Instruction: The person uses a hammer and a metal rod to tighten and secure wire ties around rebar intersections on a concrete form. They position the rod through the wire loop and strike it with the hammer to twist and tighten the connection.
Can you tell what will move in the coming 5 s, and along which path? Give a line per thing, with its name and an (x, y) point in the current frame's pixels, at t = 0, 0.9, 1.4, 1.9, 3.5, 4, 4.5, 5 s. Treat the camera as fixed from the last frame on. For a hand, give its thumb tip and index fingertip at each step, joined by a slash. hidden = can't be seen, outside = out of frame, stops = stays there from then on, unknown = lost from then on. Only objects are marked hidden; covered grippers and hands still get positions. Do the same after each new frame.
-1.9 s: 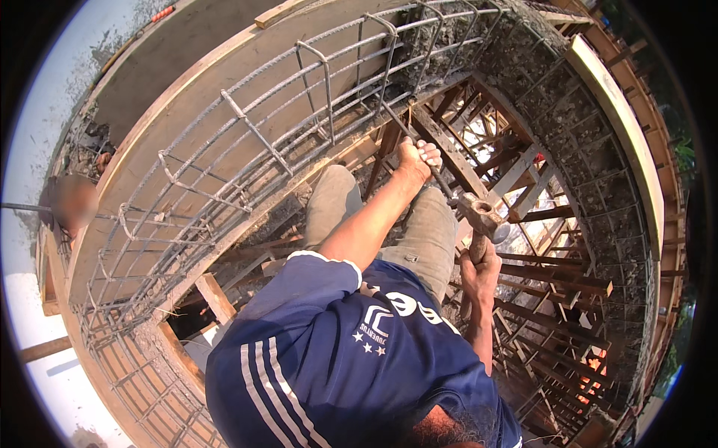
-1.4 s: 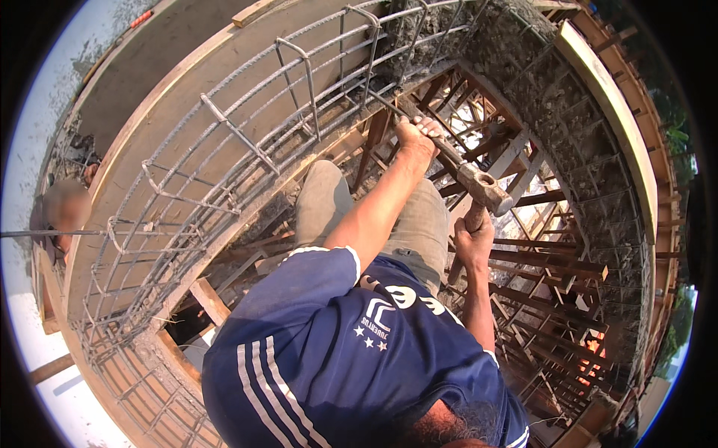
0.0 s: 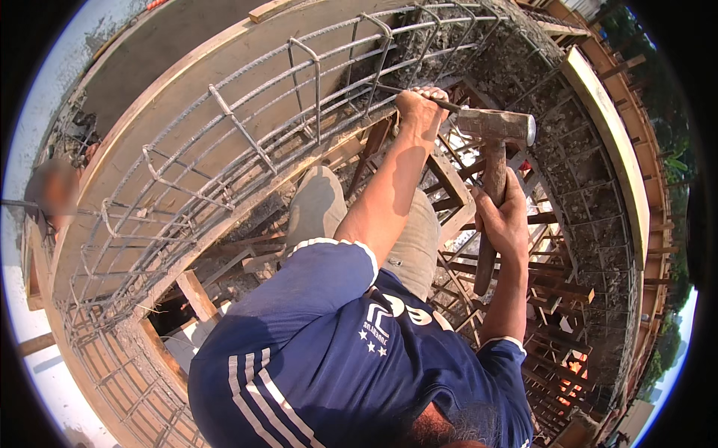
wooden-handled sledge hammer: (495, 179) (494, 163) (494, 155) (447, 231) hidden (625, 198) (481, 191) (409, 241)
long steel chisel rod: (418, 99) (440, 77) (424, 89) (423, 134) (459, 64) (455, 66) (447, 85) (416, 160)
left hand: (419, 87)/(418, 89) (429, 68)/(433, 66) (415, 78)/(421, 80) (434, 165)/(441, 143) (486, 76)/(458, 73) (483, 80)/(457, 77) (471, 103)/(452, 100) (448, 205)/(431, 196)

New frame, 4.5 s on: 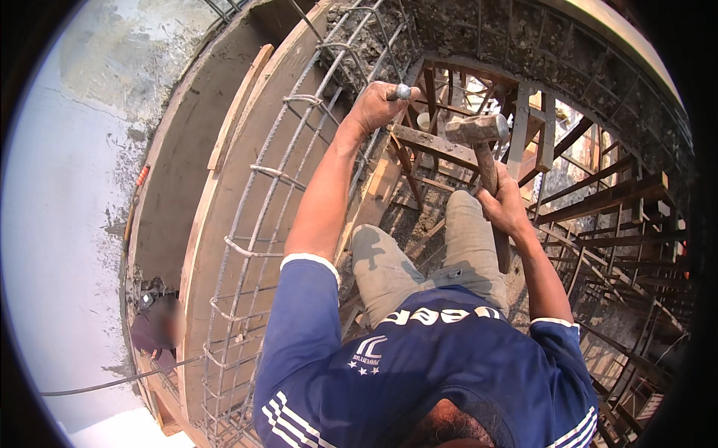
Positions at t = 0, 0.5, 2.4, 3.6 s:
wooden-handled sledge hammer: (488, 170) (467, 243) hidden (499, 93)
long steel chisel rod: (387, 99) (426, 170) (372, 73) (380, 91)
left hand: (419, 97)/(404, 107) (479, 191)/(461, 192) (355, 49)/(371, 66) (394, 64)/(396, 81)
right hand: (479, 189)/(484, 178) (473, 261)/(478, 246) unknown

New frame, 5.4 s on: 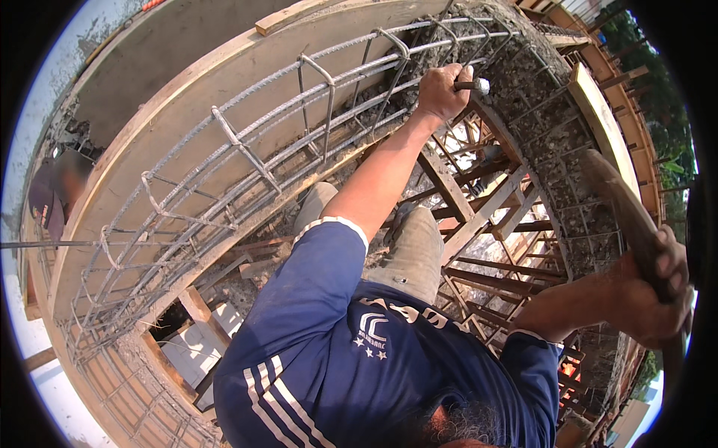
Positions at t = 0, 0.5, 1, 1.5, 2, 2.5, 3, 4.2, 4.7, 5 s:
wooden-handled sledge hammer: (656, 263) (460, 260) (412, 274) (417, 272) (421, 271) (494, 273) (612, 305) (544, 212) (581, 376) (574, 384)
long steel chisel rod: (449, 86) (455, 105) (452, 113) (448, 121) (444, 132) (438, 97) (443, 77) (443, 125) (454, 147) (454, 148)
left hand: (468, 67)/(456, 82) (501, 117)/(469, 107) (530, 49)/(515, 55) (477, 115)/(446, 126) (443, 124)/(409, 139) (457, 82)/(429, 97) (471, 60)/(439, 72) (475, 139)/(456, 136) (486, 174)/(471, 169) (486, 171)/(470, 166)
right hand: (624, 213)/(626, 212) (448, 284)/(450, 272) (409, 291)/(408, 282) (410, 285)/(410, 281) (414, 286)/(417, 273) (475, 291)/(483, 275) (616, 275)/(624, 269) (523, 240)/(532, 224) (588, 381)/(598, 372) (583, 419)/(584, 409)

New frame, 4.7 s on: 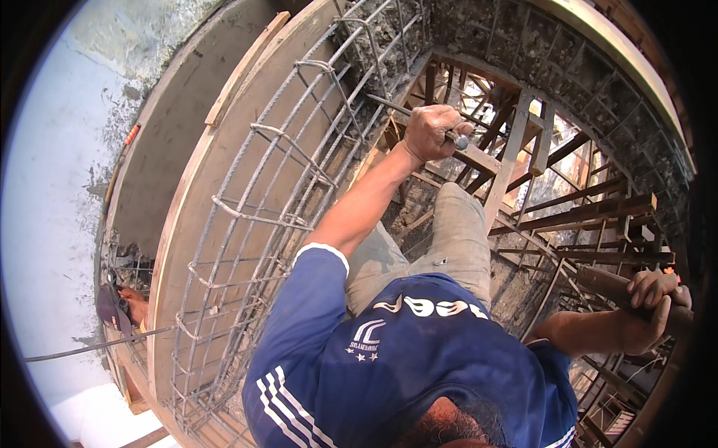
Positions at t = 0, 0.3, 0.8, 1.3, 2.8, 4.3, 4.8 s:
wooden-handled sledge hammer: (656, 305) (657, 312) (496, 220) (629, 278) (611, 210) (463, 232) (456, 237)
long steel chisel rod: (421, 120) (420, 121) (425, 128) (436, 109) (445, 99) (383, 189) (378, 186)
left hand: (465, 126)/(448, 130) (464, 124)/(446, 128) (476, 147)/(458, 147) (483, 108)/(464, 116) (497, 94)/(481, 102) (412, 222)/(401, 213) (370, 178)/(380, 180)

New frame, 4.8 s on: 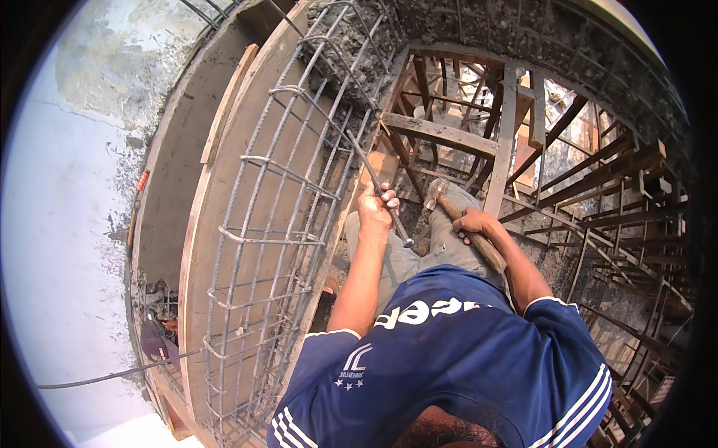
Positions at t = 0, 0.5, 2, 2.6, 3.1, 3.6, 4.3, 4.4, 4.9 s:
wooden-handled sledge hammer: (466, 226) (473, 219) (493, 212) (493, 211) (491, 213) (483, 213) (499, 209) (501, 208) (511, 211)
long steel chisel rod: (378, 188) (353, 236) (369, 235) (354, 230) (361, 223) (359, 214) (398, 204) (405, 195) (395, 203)
left hand: (369, 182)/(379, 183) (354, 284)/(348, 271) (368, 275)/(364, 268) (354, 246)/(363, 250) (358, 229)/(366, 231) (359, 228)/(364, 231) (390, 197)/(402, 201) (399, 189)/(415, 195) (387, 197)/(402, 207)
right hand: (455, 229)/(459, 234) (465, 224)/(469, 228) (491, 222)/(493, 224) (492, 221)/(493, 222) (484, 221)/(488, 223) (481, 224)/(485, 226) (494, 215)/(495, 217) (497, 216)/(498, 218) (506, 217)/(507, 220)

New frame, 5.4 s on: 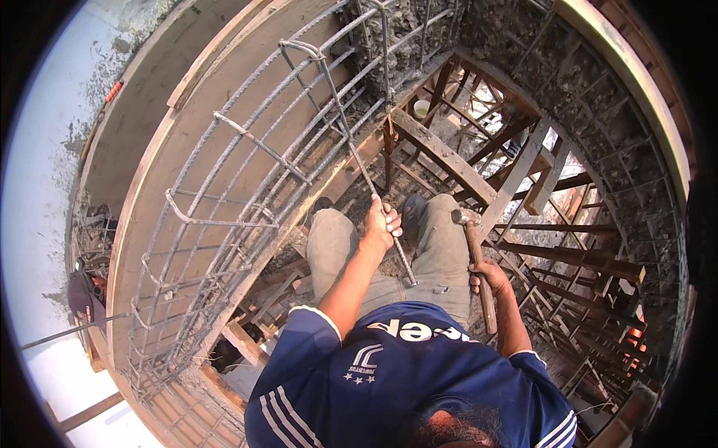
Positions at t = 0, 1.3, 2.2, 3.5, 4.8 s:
wooden-handled sledge hammer: (479, 263) (459, 251) (464, 250) (437, 252) (238, 171)
long steel chisel rod: (378, 204) (313, 248) (371, 173) (372, 202) (424, 239)
left hand: (371, 195)/(386, 210) (311, 255)/(319, 267) (365, 156)/(371, 163) (353, 204)/(375, 204) (228, 150)/(224, 123)
right hand: (471, 267)/(471, 270) (451, 251)/(451, 257) (457, 252)/(456, 259) (433, 294)/(434, 270) (449, 302)/(447, 279)

